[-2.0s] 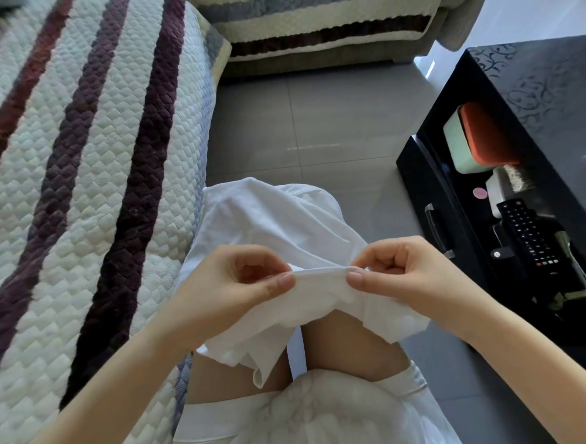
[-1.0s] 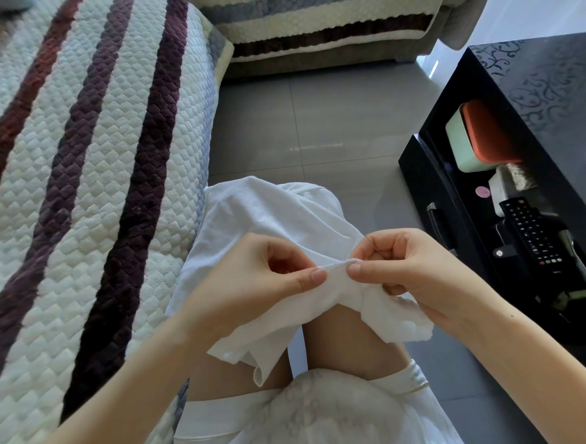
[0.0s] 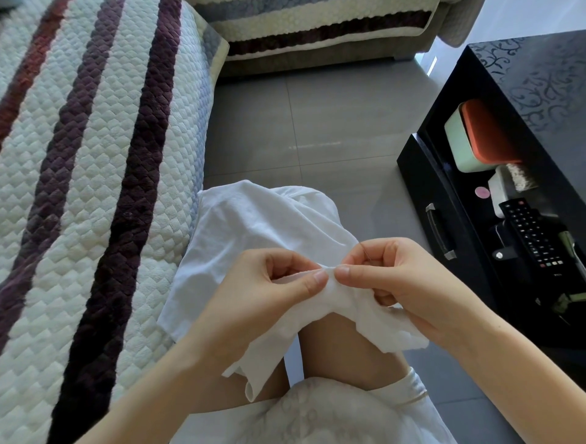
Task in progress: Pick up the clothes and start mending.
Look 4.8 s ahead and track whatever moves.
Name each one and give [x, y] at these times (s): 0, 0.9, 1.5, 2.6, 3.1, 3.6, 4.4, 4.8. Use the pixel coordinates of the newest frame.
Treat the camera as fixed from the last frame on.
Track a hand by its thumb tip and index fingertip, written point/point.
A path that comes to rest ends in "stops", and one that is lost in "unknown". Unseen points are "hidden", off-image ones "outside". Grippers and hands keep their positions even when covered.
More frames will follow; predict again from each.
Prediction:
white garment: [288, 247] [289, 239] [286, 238] [287, 242] [285, 238] [279, 232] [298, 270] [303, 270]
sewing needle with white thread: hidden [349, 266] [347, 267] [352, 272] [343, 267] [417, 194] [506, 105] [458, 126]
left hand: [332, 273]/[332, 278] [333, 261]/[342, 269] [332, 257]/[339, 267] [338, 270]/[340, 276] [343, 265]/[343, 278] [349, 255]/[352, 263] [303, 245]/[307, 254] [312, 247]/[315, 256]
right hand: [323, 279]/[338, 285] [361, 271]/[361, 287] [362, 271]/[358, 287] [368, 274]/[356, 282] [359, 270]/[358, 281] [340, 243]/[336, 246] [501, 109]/[490, 119] [333, 231]/[322, 228]

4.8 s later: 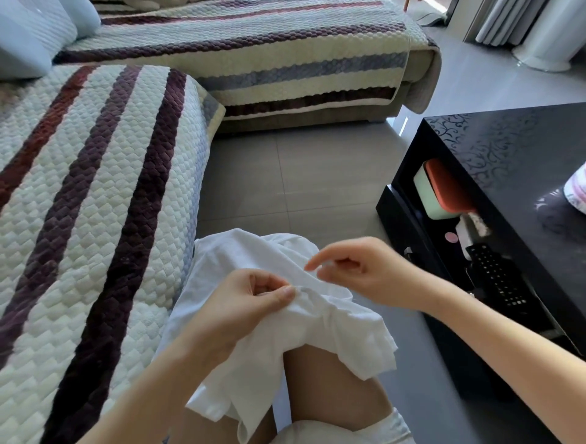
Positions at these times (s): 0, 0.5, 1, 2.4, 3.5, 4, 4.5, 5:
white garment: [288, 309] [281, 322] [279, 333] [279, 297] [272, 294] [272, 293] [274, 293] [264, 288]
sewing needle with white thread: [412, 187] [348, 215] [426, 174] [335, 232] [298, 310] stops
left hand: [296, 289]/[299, 297] [298, 296]/[303, 304] [291, 309]/[297, 317] [299, 317]/[297, 324] [284, 307]/[289, 315] [286, 305]/[290, 314] [286, 307]/[292, 315] [296, 311]/[300, 321]
right hand: [314, 274]/[305, 272] [345, 214]/[347, 218] [433, 187]/[438, 188] [338, 231]/[344, 238] [312, 311]/[311, 323] [314, 311]/[311, 321] [312, 310]/[311, 322] [303, 308]/[308, 323]

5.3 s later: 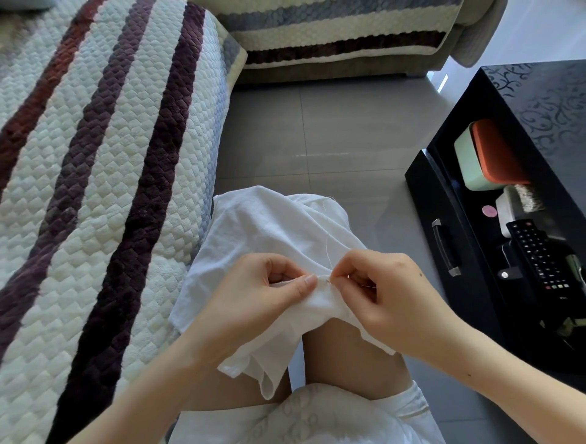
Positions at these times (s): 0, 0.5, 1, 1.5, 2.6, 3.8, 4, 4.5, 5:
white garment: [293, 255] [295, 254] [297, 251] [295, 251] [300, 254] [311, 261] [308, 262] [308, 260] [302, 260]
sewing needle with white thread: [329, 279] [330, 278] [326, 277] [332, 278] [369, 226] outside outside [454, 129] [356, 222]
left hand: [319, 275]/[321, 288] [321, 277]/[325, 286] [314, 277]/[324, 283] [325, 278]/[337, 286] [344, 280]/[348, 294] [322, 277]/[325, 285] [309, 278]/[312, 287] [313, 278]/[316, 287] [317, 280]/[317, 287]
right hand: [339, 282]/[334, 291] [337, 274]/[335, 287] [330, 273]/[330, 287] [338, 280]/[337, 281] [366, 219]/[368, 232] outside outside/[577, 19] [358, 213]/[351, 205] [362, 200]/[357, 212]

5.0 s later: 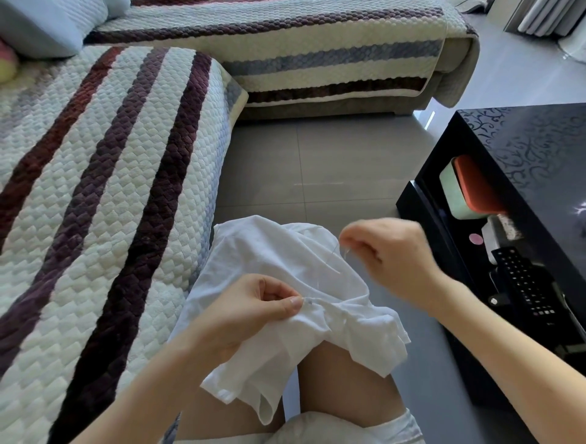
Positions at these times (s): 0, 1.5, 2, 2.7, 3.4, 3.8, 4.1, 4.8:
white garment: [295, 284] [289, 284] [287, 283] [288, 280] stops
sewing needle with white thread: [344, 249] [329, 307] [325, 307] [324, 304] [320, 307] [325, 304] [327, 306] [322, 299]
left hand: [309, 303]/[309, 309] [311, 303]/[314, 311] [312, 304]/[315, 311] [313, 301]/[316, 307] [317, 305]/[322, 311] [318, 303]/[319, 309] [318, 305]/[325, 311] [320, 302]/[330, 310]
right hand: [349, 229]/[346, 240] [342, 315]/[340, 322] [338, 315]/[335, 324] [337, 311]/[334, 320] [328, 310]/[325, 318] [327, 303]/[328, 316] [332, 306]/[324, 306] [325, 302]/[331, 309]

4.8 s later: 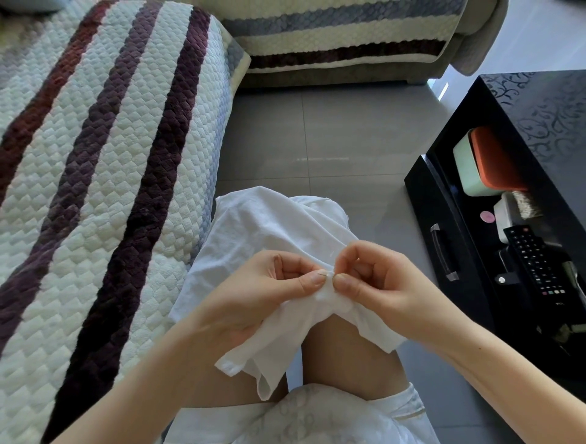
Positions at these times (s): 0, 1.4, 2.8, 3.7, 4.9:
white garment: [293, 252] [281, 242] [307, 260] [307, 257] [298, 260]
sewing needle with white thread: [330, 275] hidden [490, 120] outside [398, 129]
left hand: [328, 278]/[338, 286] [336, 274]/[346, 282] [322, 285]/[328, 291] [318, 284]/[326, 290] [314, 289]/[324, 294]
right hand: [332, 277]/[338, 285] [352, 264]/[327, 269] [503, 113]/[492, 117] outside [397, 122]/[407, 133]

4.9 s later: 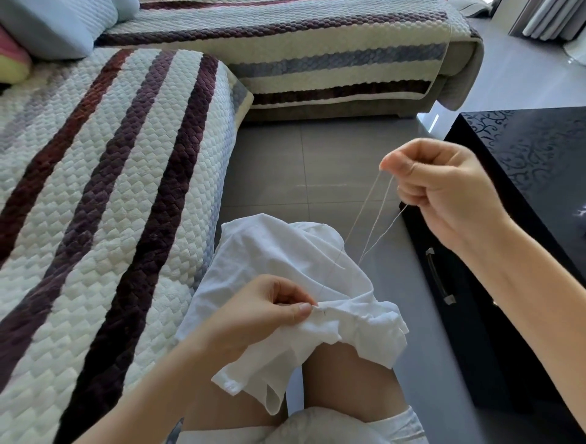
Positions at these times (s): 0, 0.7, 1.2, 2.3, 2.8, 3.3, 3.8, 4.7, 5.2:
sewing needle with white thread: [382, 167] [340, 295] [344, 295] [328, 302] [335, 305] [337, 304] [333, 305] [332, 304] [329, 308]
left hand: [313, 308]/[321, 312] [308, 297]/[315, 303] [311, 299]/[312, 308] [317, 300]/[321, 305] [321, 300]/[321, 307] [317, 296]/[318, 305] [319, 298]/[324, 304] [317, 301]/[322, 308] [320, 306]/[326, 316]
right hand: [381, 160]/[389, 170] [326, 307]/[344, 315] [349, 290]/[351, 301] [339, 304]/[341, 315] [344, 308]/[343, 320] [346, 306]/[341, 319] [340, 305]/[339, 320] [335, 307]/[338, 315] [339, 315]/[337, 318]

